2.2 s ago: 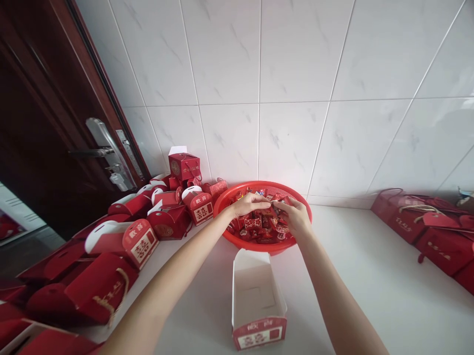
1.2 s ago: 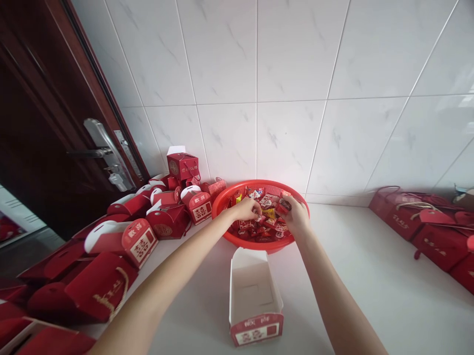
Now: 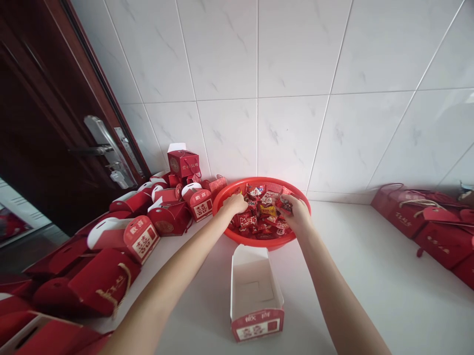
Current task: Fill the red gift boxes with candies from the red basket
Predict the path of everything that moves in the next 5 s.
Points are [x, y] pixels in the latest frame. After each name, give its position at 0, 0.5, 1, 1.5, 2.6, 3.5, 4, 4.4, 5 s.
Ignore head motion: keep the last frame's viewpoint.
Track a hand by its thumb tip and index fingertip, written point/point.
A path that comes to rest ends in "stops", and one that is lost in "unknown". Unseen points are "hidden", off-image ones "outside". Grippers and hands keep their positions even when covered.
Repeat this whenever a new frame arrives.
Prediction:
left hand: [244, 209]/[245, 207] [247, 221]/[250, 210] [258, 206]/[258, 198] [251, 201]/[255, 197] [263, 197]/[260, 199] [253, 209]/[253, 210] [248, 221]/[258, 205] [257, 226]/[253, 208] [252, 235]/[259, 227]

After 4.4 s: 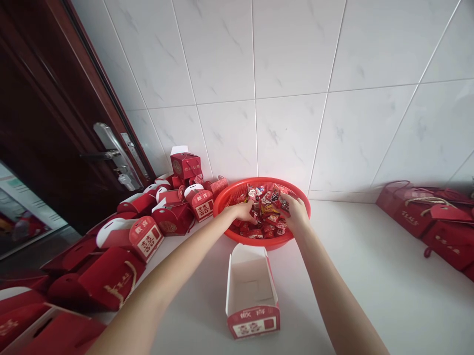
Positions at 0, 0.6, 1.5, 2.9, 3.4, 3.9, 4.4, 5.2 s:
red gift box with white interior: [251, 294] [251, 294] [251, 294] [251, 294] [251, 294] [252, 303] [257, 302] [252, 310]
handful of wrapped candies: [283, 203] [284, 202] [281, 204] [272, 202] [267, 203] [243, 268] [250, 279] [242, 312]
left hand: [257, 226]/[254, 208] [253, 234]/[260, 226] [258, 202]/[259, 195] [262, 196]/[258, 191] [247, 201]/[245, 205] [227, 284]/[241, 272] [220, 303]/[242, 266] [216, 317]/[231, 290]
right hand: [277, 192]/[283, 195] [279, 191]/[284, 194] [276, 190]/[279, 192] [262, 203]/[265, 198] [262, 203]/[260, 197] [240, 292]/[237, 280] [256, 277]/[246, 280] [249, 294]/[241, 302]

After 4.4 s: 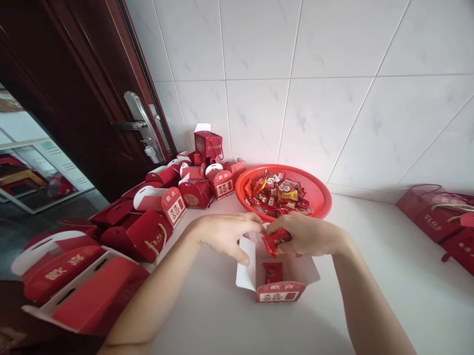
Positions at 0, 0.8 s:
handful of wrapped candies: [274, 251] [269, 276]
left hand: [246, 267]/[264, 241] [245, 277]/[256, 258]
right hand: [280, 251]/[270, 252] [276, 263]/[268, 268]

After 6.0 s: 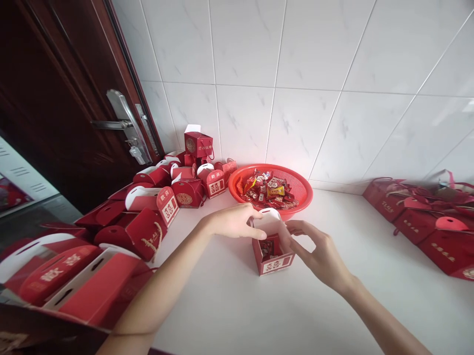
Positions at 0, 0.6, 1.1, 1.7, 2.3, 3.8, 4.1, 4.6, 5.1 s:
red gift box with white interior: [273, 247] [273, 248] [273, 248] [276, 249] [283, 250] [292, 258] stops
right hand: [287, 236]/[282, 230] [292, 245]/[283, 246] [285, 250]/[281, 250] [290, 243]/[288, 251] [294, 235]/[293, 234] [293, 242]/[295, 255] [296, 243]/[297, 252] [301, 241]/[300, 245] [299, 241]/[296, 250]

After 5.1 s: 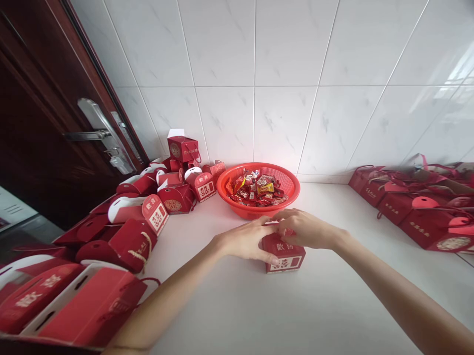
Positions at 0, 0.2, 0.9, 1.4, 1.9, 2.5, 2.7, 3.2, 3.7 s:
red gift box with white interior: [282, 248] [282, 248] [284, 249] [288, 248] [289, 244] [289, 244] [288, 243] [301, 245] [455, 269]
left hand: [281, 267]/[290, 233] [281, 268]/[289, 230] [282, 269]/[288, 227] [290, 272]/[292, 232] [301, 263]/[291, 225] [300, 264]/[293, 233] [293, 271]/[293, 240] [300, 276]/[299, 228] [303, 288]/[308, 288]
right hand: [287, 234]/[286, 244] [286, 235]/[282, 242] [289, 240]/[285, 242] [295, 239]/[291, 242] [298, 240]/[295, 227] [293, 250]/[293, 228] [286, 255]/[289, 229] [304, 248]/[302, 227] [463, 265]/outside

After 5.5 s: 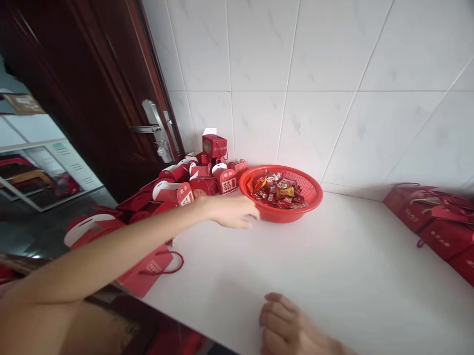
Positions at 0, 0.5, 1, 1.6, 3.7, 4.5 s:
red gift box with red cord handle: [139, 264] [136, 262] [166, 263] [275, 238] [262, 236] [264, 235]
left hand: [250, 224]/[255, 224] [140, 251]/[121, 246] [157, 263]/[166, 261] [295, 235]/[300, 220] [286, 213]/[302, 211] [264, 189]/[271, 190]
right hand: [266, 330]/[268, 344] [258, 344]/[253, 345] [264, 330]/[259, 328] [286, 264]/[295, 230] [268, 269]/[278, 227] [271, 266]/[281, 225]

